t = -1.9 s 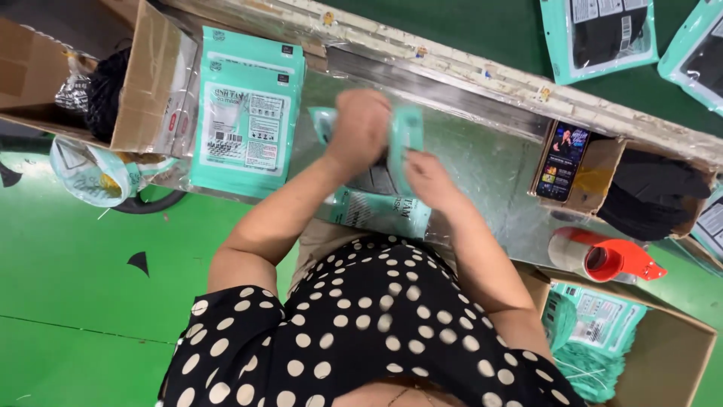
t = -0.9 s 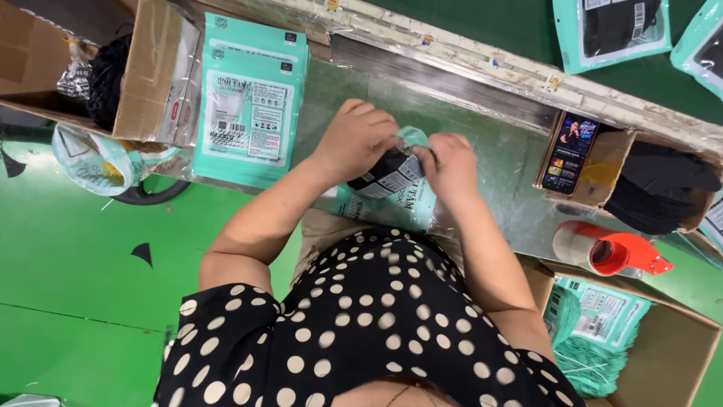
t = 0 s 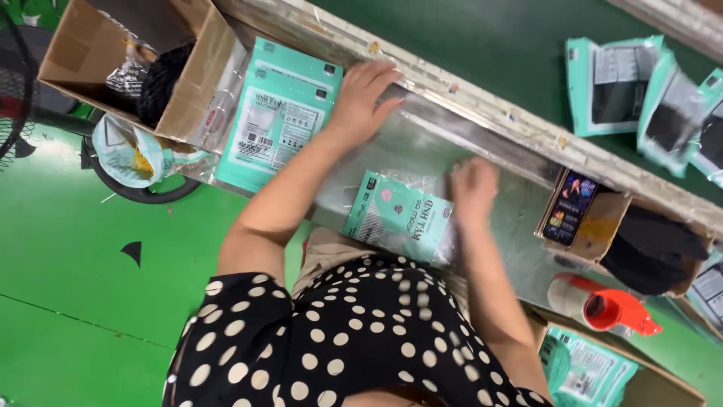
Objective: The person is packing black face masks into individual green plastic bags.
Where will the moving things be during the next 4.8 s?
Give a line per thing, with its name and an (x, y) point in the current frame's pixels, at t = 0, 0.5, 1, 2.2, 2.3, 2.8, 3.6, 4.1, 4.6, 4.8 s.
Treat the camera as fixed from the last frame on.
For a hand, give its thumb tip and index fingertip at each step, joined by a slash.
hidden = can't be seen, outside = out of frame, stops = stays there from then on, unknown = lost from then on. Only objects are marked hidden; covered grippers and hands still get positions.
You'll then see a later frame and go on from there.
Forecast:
stack of black face masks: hidden outside outside (438, 163) (420, 162) (439, 173) (446, 178) (453, 163) (411, 157) (387, 209)
green plastic mask bag: (275, 129) (275, 129) (275, 129) (275, 129) (275, 129) (275, 129) (277, 125) (375, 130) (371, 184) (381, 197)
left hand: (396, 104)/(396, 81) (400, 83)/(399, 44) (402, 27)/outside (401, 199)/(417, 134) (392, 175)/(404, 127) (303, 86)/(294, 71) (293, 94)/(281, 86) (375, 175)/(385, 169) (387, 134)/(384, 133) (414, 171)/(411, 168)
right hand: (464, 170)/(470, 164) (433, 169)/(438, 159) (430, 172)/(435, 162) (404, 192)/(407, 166) (403, 189)/(410, 163) (423, 187)/(439, 159) (439, 182)/(447, 171) (425, 174)/(427, 165) (417, 181)/(412, 171) (388, 207)/(392, 207)

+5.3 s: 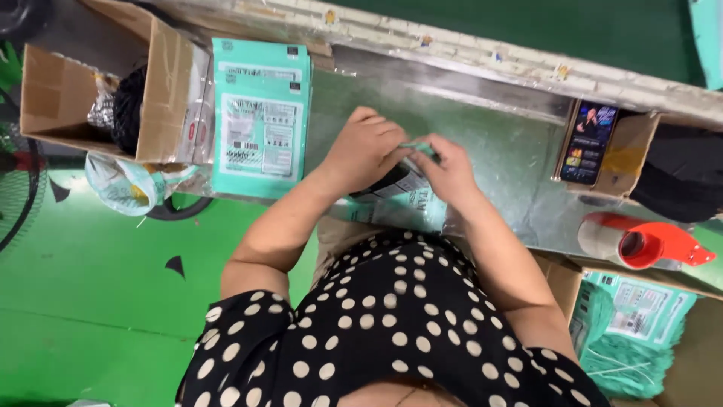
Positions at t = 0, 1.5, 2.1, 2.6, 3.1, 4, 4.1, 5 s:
stack of black face masks: (386, 181) outside hidden hidden hidden hidden hidden hidden
green plastic mask bag: (390, 179) outside outside hidden hidden hidden hidden hidden
left hand: (406, 153)/(402, 147) (435, 130)/(437, 107) (432, 129)/(436, 108) (429, 132)/(433, 111) (430, 128)/(434, 107) (423, 131)/(421, 109) (415, 104)/(416, 86) outside
right hand: (411, 160)/(414, 142) (478, 102)/(486, 87) outside unknown

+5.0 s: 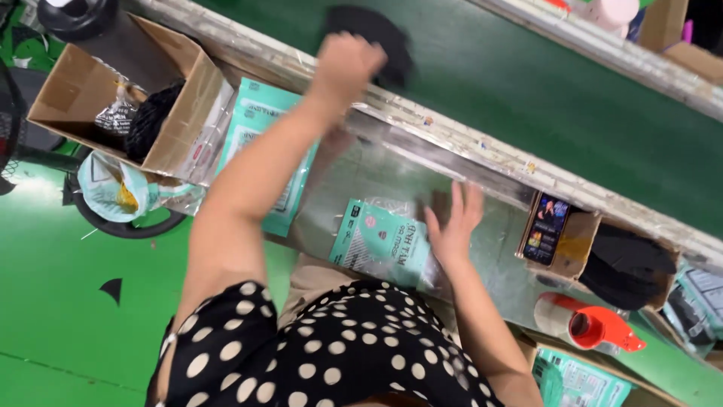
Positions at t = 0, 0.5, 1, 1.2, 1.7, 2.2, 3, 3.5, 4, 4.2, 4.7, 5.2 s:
stack of black face masks: (368, 43) (421, 210) (423, 202) (416, 213) (413, 221) (417, 208) (427, 214) (417, 221) (423, 217) (417, 225) (431, 226) (426, 231)
green plastic mask bag: (262, 167) (262, 167) (262, 167) (262, 167) (262, 167) (262, 167) (262, 167) (262, 167) (264, 168) (323, 191) (372, 236) (383, 243)
left hand: (370, 72)/(377, 62) (398, 235)/(402, 169) (395, 215)/(398, 188) (387, 200)/(392, 200) (380, 181)/(385, 188) (388, 198)/(392, 187) (292, 142)/(291, 133) (279, 138)/(266, 126) (285, 135)/(275, 130) (346, 189)/(352, 183) (390, 204)/(390, 184) (396, 195)/(392, 191)
right hand: (429, 209)/(451, 186) (403, 229)/(421, 198) (425, 214)/(437, 199) (427, 217)/(437, 197) (426, 231)/(436, 202) (422, 218)/(431, 205) (423, 224)/(423, 208) (413, 214)/(420, 193) (422, 220)/(433, 205) (400, 234)/(405, 215) (401, 229)/(405, 207) (399, 236)/(400, 213)

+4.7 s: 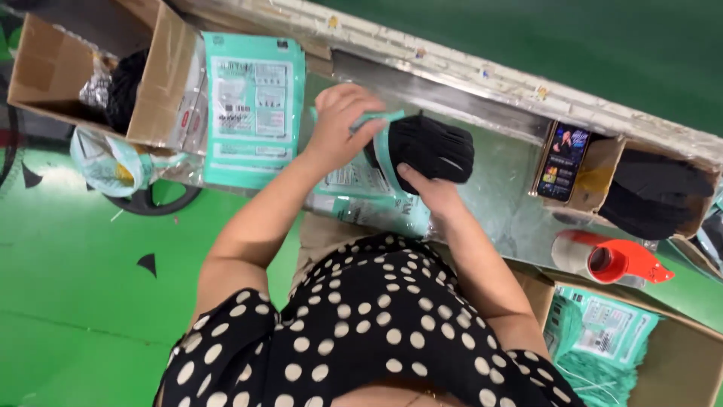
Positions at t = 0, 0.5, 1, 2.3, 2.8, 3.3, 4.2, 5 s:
stack of black face masks: (424, 149) (414, 148) (376, 155) (683, 57) (683, 57) (683, 57) (683, 57) hidden
green plastic mask bag: (356, 158) (366, 162) (370, 149) (683, 53) (683, 53) (683, 53) (683, 53) hidden
stack of black face masks: hidden hidden hidden outside (458, 139) (408, 164) (424, 171) (420, 151)
green plastic mask bag: (253, 99) (253, 99) (253, 99) (253, 99) (253, 99) (253, 99) (295, 119) (369, 165)
left hand: (383, 136)/(382, 115) (389, 126)/(384, 122) (390, 128)/(384, 125) outside (414, 155)/(435, 118) (400, 161)/(404, 114) (329, 112)/(330, 107) (386, 129)/(380, 126)
right hand: (402, 170)/(406, 148) (400, 177)/(400, 152) (406, 176)/(405, 171) (472, 161)/(472, 154) (449, 144)/(459, 118) (416, 169)/(426, 143) (417, 175)/(425, 145) (419, 172)/(416, 157)

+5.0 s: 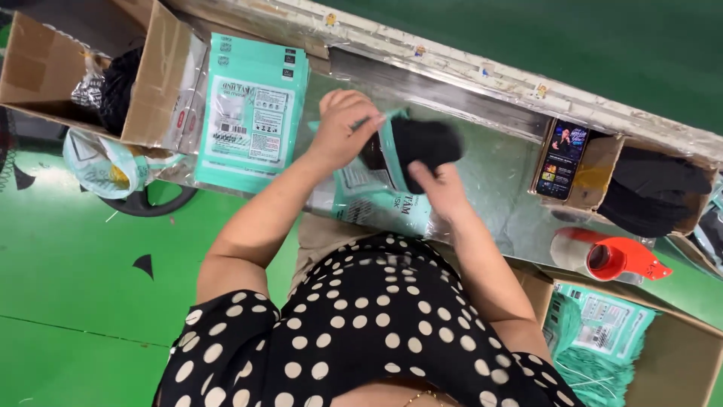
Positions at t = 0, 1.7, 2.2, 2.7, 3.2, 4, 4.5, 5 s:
stack of black face masks: (416, 145) (663, 44) stops
green plastic mask bag: (364, 158) (672, 41) stops
stack of black face masks: hidden outside (454, 122) (432, 138) (412, 168) (438, 149) (448, 132) (408, 156)
green plastic mask bag: (249, 120) (249, 120) (249, 120) (249, 120) (249, 120) (281, 111) (356, 125) (354, 170)
left hand: (380, 122)/(375, 119) outside (412, 156)/(427, 120) (402, 167)/(410, 105) (395, 151)/(405, 129) (307, 93)/(301, 89) (372, 168)/(383, 160) (387, 138)/(383, 124)
right hand: (414, 166)/(411, 152) (431, 154)/(436, 143) (440, 142)/(457, 117) (412, 177)/(441, 132) (411, 165)/(427, 131) (420, 168)/(425, 157) (428, 143)/(431, 128) (393, 181)/(393, 157)

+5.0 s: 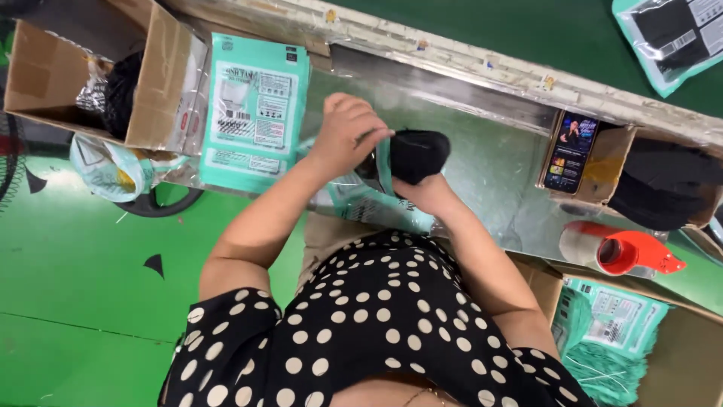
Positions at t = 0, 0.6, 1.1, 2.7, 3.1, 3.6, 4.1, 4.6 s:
stack of black face masks: (407, 156) (367, 173) (378, 185) (628, 15) stops
green plastic mask bag: (352, 172) (372, 167) (386, 184) (642, 19) stops
stack of black face masks: hidden hidden hidden hidden (449, 142) (428, 139) (635, 176) (504, 178)
left hand: (385, 138)/(381, 125) (387, 133)/(380, 126) (399, 158)/(396, 151) outside (400, 166)/(406, 124) (400, 154)/(400, 103) (394, 142)/(391, 117) (387, 116)/(426, 127)
right hand: (394, 181)/(393, 157) (410, 172)/(412, 159) (405, 161)/(405, 150) (439, 162)/(446, 150) (441, 156)/(448, 139) (435, 157)/(452, 125) (559, 165)/(606, 105) (467, 170)/(470, 140)

